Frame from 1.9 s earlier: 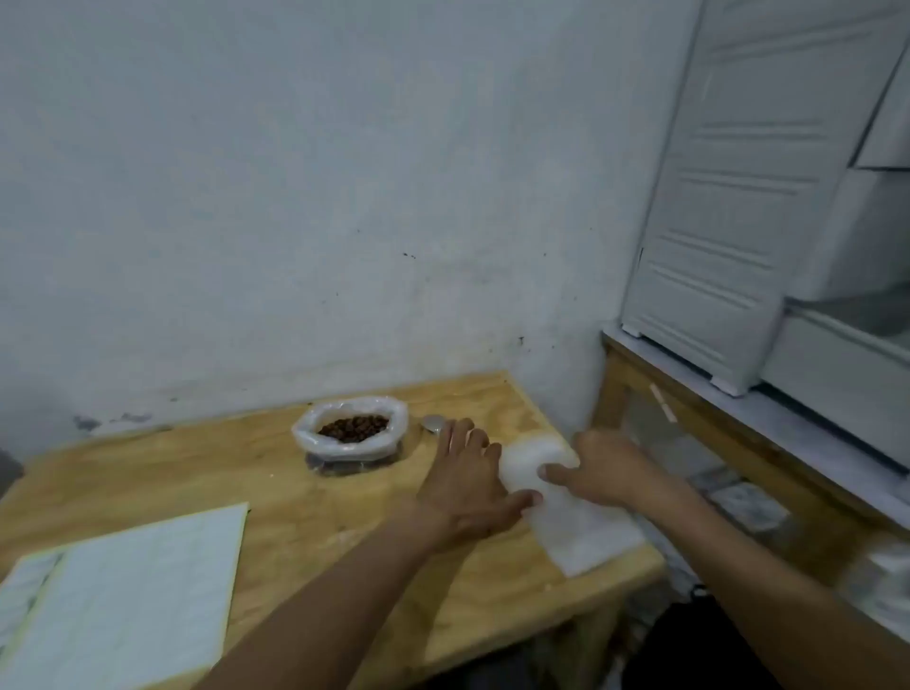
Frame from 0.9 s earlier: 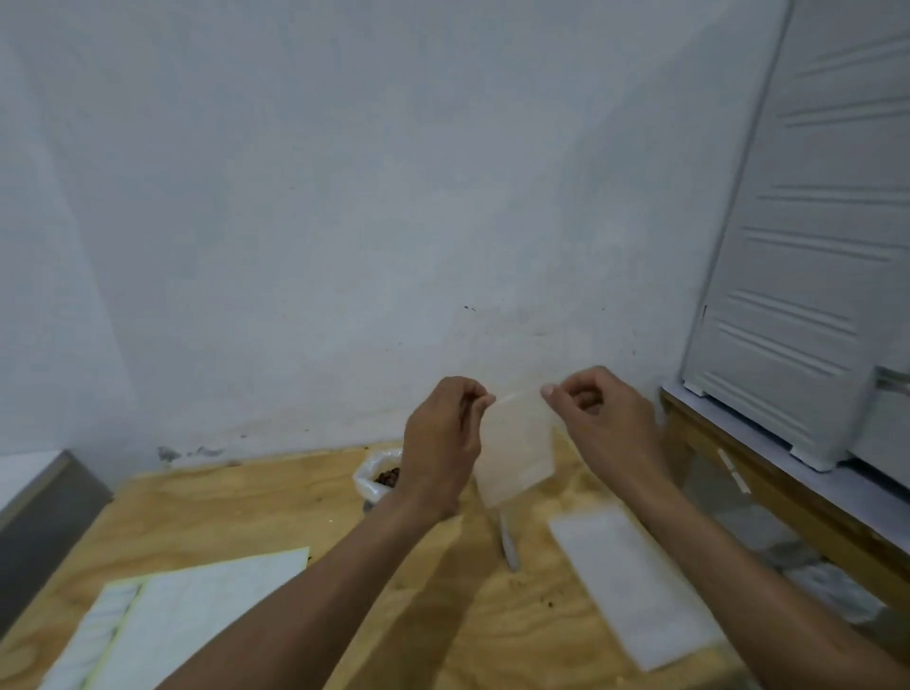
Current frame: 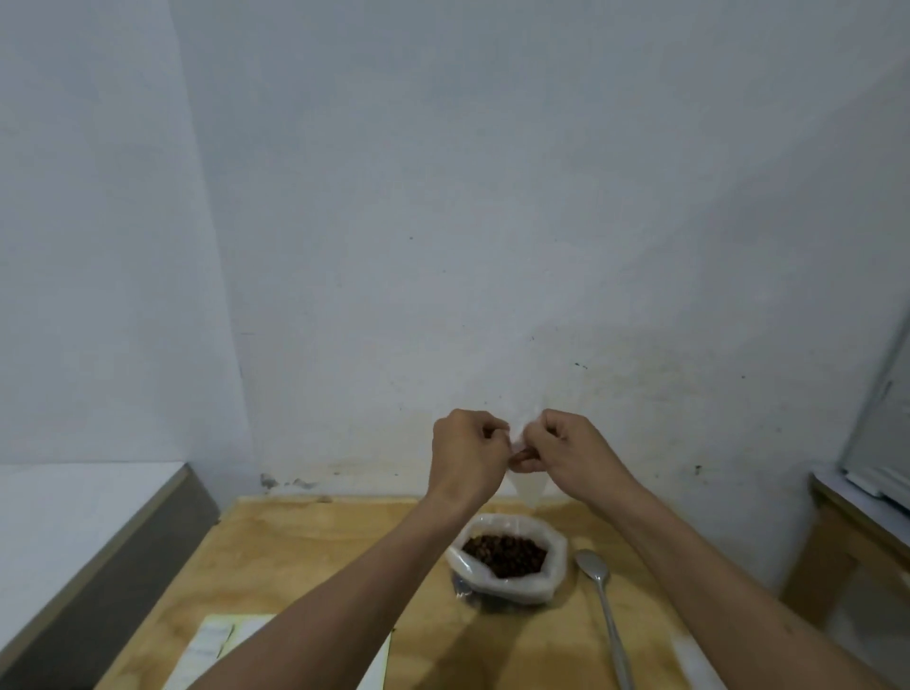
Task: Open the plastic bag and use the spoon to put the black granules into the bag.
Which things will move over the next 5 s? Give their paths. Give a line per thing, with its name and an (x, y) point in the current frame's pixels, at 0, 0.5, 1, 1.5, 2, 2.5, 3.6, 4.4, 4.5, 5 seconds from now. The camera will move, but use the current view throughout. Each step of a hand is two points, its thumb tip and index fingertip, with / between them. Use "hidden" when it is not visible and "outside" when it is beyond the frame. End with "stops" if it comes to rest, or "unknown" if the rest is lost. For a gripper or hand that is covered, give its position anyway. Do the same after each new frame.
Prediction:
small clear zip bag: (528, 469) (521, 452) (496, 479) (492, 473) (493, 481) (501, 499) (455, 536) (439, 534) (438, 536) (438, 544)
metal spoon: (607, 615) (607, 615) (607, 615) (607, 615) (607, 615) (615, 631) (556, 526) (550, 514) (540, 505) (538, 501)
left hand: (494, 433)/(508, 439) (497, 425)/(510, 433) (504, 509)/(496, 423) (512, 516)/(490, 416) (520, 509)/(492, 427) (531, 526)/(503, 441) (479, 574)/(461, 486) (471, 565)/(448, 483) (470, 568)/(449, 486) (462, 573)/(449, 489)
right hand: (530, 432)/(532, 455) (535, 430)/(529, 440) (530, 469)/(519, 468) (503, 476)/(498, 478) (530, 459)/(526, 456) (597, 606)/(620, 605) (566, 493)/(595, 528) (577, 488)/(584, 508) (565, 478)/(572, 500) (553, 456)/(569, 488)

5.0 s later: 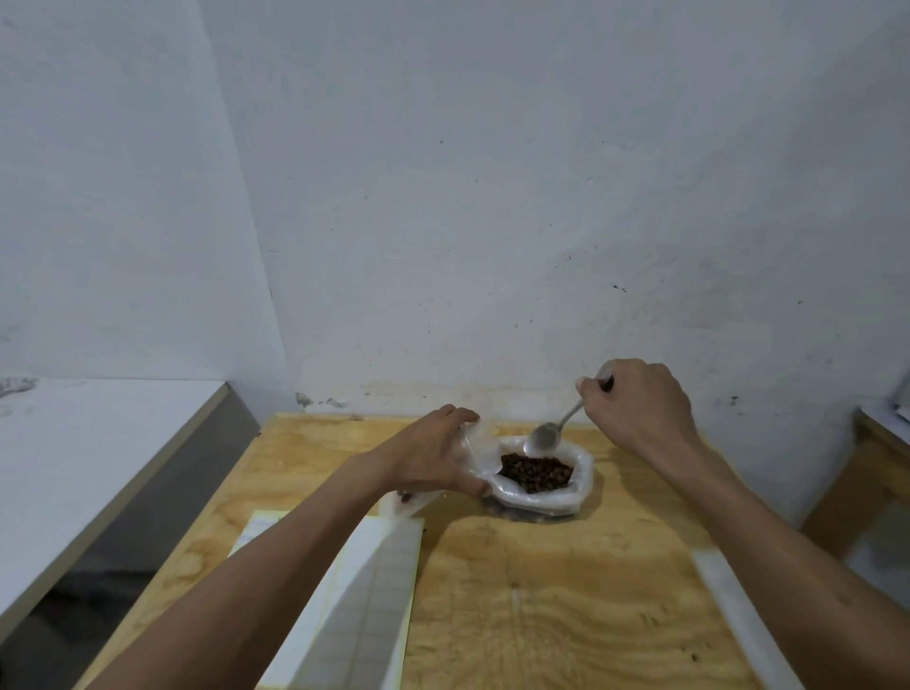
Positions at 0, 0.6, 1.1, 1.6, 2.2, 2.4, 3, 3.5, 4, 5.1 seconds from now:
small clear zip bag: (466, 458) (461, 452) (442, 443) (422, 455) (457, 452) (448, 453) (422, 464) (435, 452) (447, 440) (504, 450)
metal spoon: (570, 415) (572, 447) (531, 398) (561, 404) (563, 457) (570, 434) (510, 382) (539, 468) (541, 501) (542, 504)
left hand: (490, 485)/(477, 410) (485, 479)/(474, 400) (481, 453)/(455, 385) (465, 457)/(438, 389) (485, 476)/(466, 401) (482, 466)/(460, 396) (478, 457)/(452, 394) (490, 407)/(452, 375) (494, 392)/(465, 365) (495, 368)/(493, 383)
right hand: (585, 377)/(600, 409) (605, 429)/(608, 447) (550, 369)/(556, 399) (585, 371)/(593, 405) (590, 443)/(590, 465) (603, 417)/(601, 438) (531, 349)/(540, 386) (553, 461)/(572, 471) (588, 527)/(546, 487) (518, 390)/(527, 379)

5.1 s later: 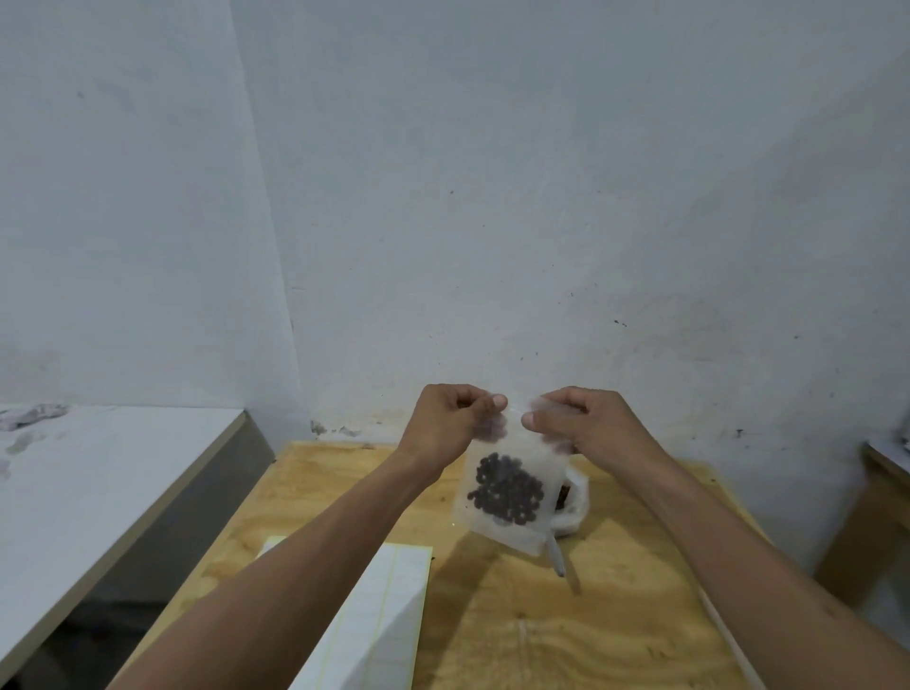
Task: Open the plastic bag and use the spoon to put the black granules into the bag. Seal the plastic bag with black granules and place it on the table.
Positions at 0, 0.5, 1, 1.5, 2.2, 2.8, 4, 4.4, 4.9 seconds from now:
small clear zip bag: (509, 477) (501, 482) (475, 462) (496, 440) (458, 433) (353, 481) (349, 488) stops
left hand: (501, 397)/(499, 412) (495, 400)/(494, 421) (464, 386)/(460, 413) (475, 388)/(464, 419) (433, 439)/(418, 429) (344, 482)/(325, 455) (424, 436)/(418, 421) (679, 528)/(664, 503) outside/(711, 603)
right hand: (522, 419)/(531, 408) (502, 413)/(506, 422) (511, 411)/(521, 427) (517, 439)/(512, 440) (471, 437)/(497, 415) (365, 494)/(385, 493) (482, 427)/(507, 400) (734, 544)/(766, 536) (787, 654)/(842, 657)

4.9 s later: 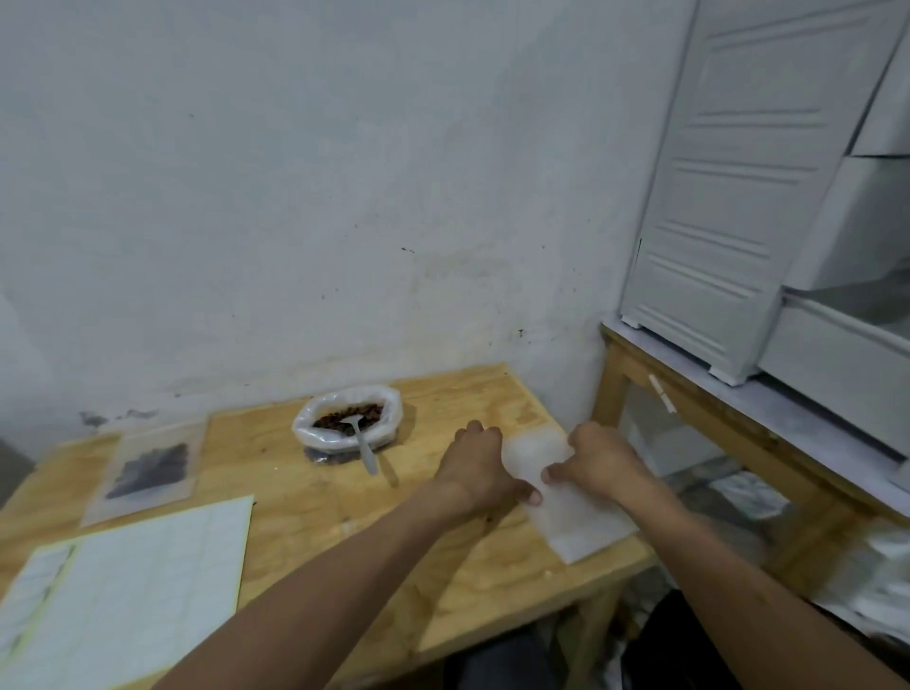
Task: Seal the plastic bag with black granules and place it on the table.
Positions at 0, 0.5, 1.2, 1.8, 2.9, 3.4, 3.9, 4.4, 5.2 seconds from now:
small clear zip bag: (567, 497) (562, 470) (333, 326) (311, 360) (274, 347) (266, 356) (265, 378) (280, 414) (260, 406)
metal spoon: (363, 444) (363, 444) (363, 444) (363, 444) (363, 444) (363, 444) (359, 442) (371, 375) (378, 374)
left hand: (543, 502)/(498, 458) (530, 447)/(493, 412) (320, 306)/(326, 301) (298, 327)/(310, 340) (302, 385)/(269, 295) (309, 392)/(274, 321) (300, 396)/(264, 345) (311, 441)/(282, 379) (299, 414)/(266, 365)
right hand: (542, 472)/(572, 460) (561, 421)/(562, 434) (360, 270)/(356, 305) (282, 298)/(305, 335) (317, 346)/(292, 351) (271, 357)/(265, 354) (371, 412)/(327, 417) (372, 359)/(380, 366) (400, 359)/(399, 372)

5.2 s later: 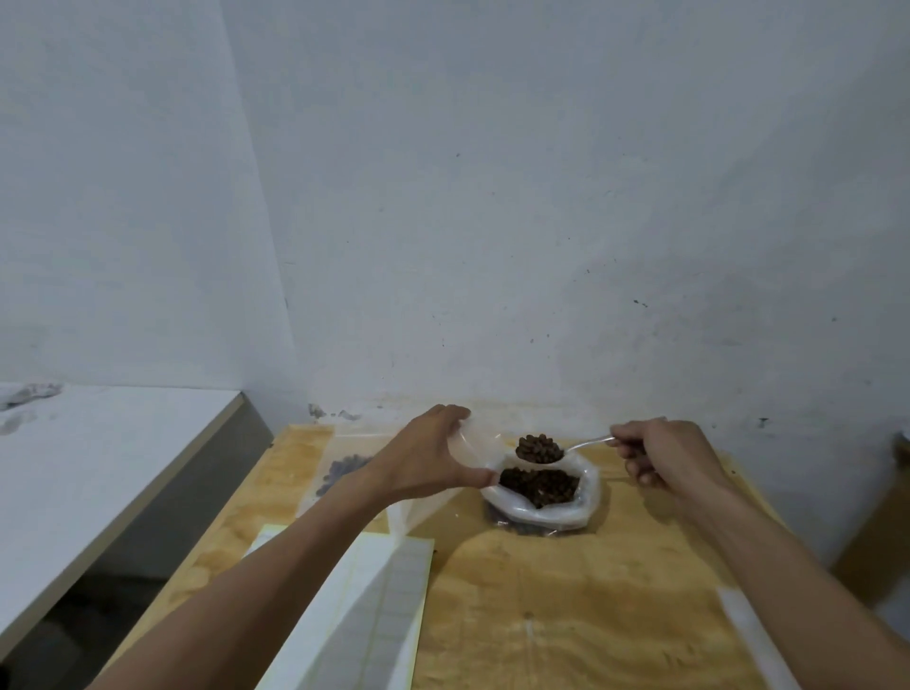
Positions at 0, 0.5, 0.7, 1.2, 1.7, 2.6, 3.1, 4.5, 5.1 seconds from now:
small clear zip bag: (462, 455) (460, 468) (455, 472) (469, 467) (453, 459) (454, 495) (457, 478) (418, 445) (469, 415)
metal spoon: (583, 444) (551, 400) (584, 417) (561, 467) (570, 412) (580, 448) (580, 458) (573, 461) (550, 470)
left hand: (497, 473)/(467, 405) (507, 476)/(478, 408) (502, 482)/(475, 412) (495, 504)/(474, 422) (493, 471)/(469, 399) (527, 469)/(494, 451) (525, 441)/(488, 426) (463, 391)/(437, 385) (506, 354)/(467, 344)
right hand: (613, 433)/(610, 450) (572, 377)/(580, 406) (601, 396)/(617, 428) (585, 456)/(579, 472) (604, 396)/(600, 415) (598, 425)/(612, 455) (610, 447)/(605, 463) (599, 444)/(619, 477) (470, 428)/(488, 396)

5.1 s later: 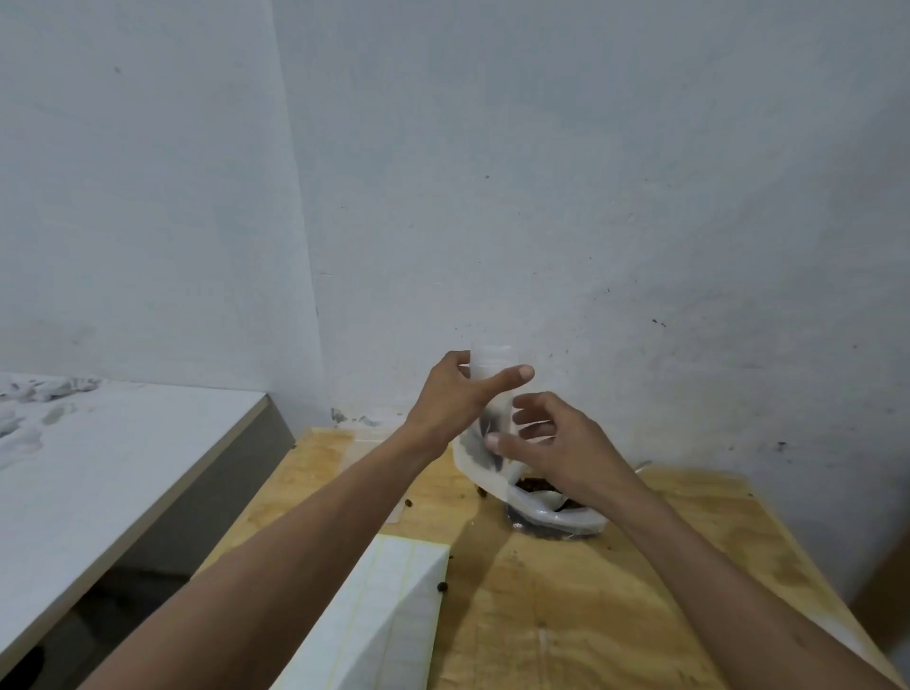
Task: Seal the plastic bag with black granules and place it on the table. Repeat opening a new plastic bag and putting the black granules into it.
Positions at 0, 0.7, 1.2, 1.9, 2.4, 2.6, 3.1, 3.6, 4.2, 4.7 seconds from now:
small clear zip bag: (489, 424) (477, 445) (469, 457) (469, 449) (456, 444) (451, 449) (417, 419) (367, 459) (369, 470) (369, 470)
left hand: (528, 366)/(489, 355) (465, 363)/(470, 375) (474, 375)/(479, 387) (470, 372)/(476, 381) (451, 365)/(456, 374) (444, 368)/(449, 378) (413, 381)/(395, 393) (354, 452)/(342, 446) (364, 429)/(341, 424) (655, 485)/(636, 462)
right hand: (491, 436)/(509, 406) (504, 381)/(511, 379) (488, 390)/(490, 394) (491, 388)/(496, 392) (489, 389)/(516, 413) (483, 385)/(525, 414) (447, 423)/(445, 428) (381, 465)/(402, 456) (419, 444)/(433, 419) (704, 485)/(706, 461)

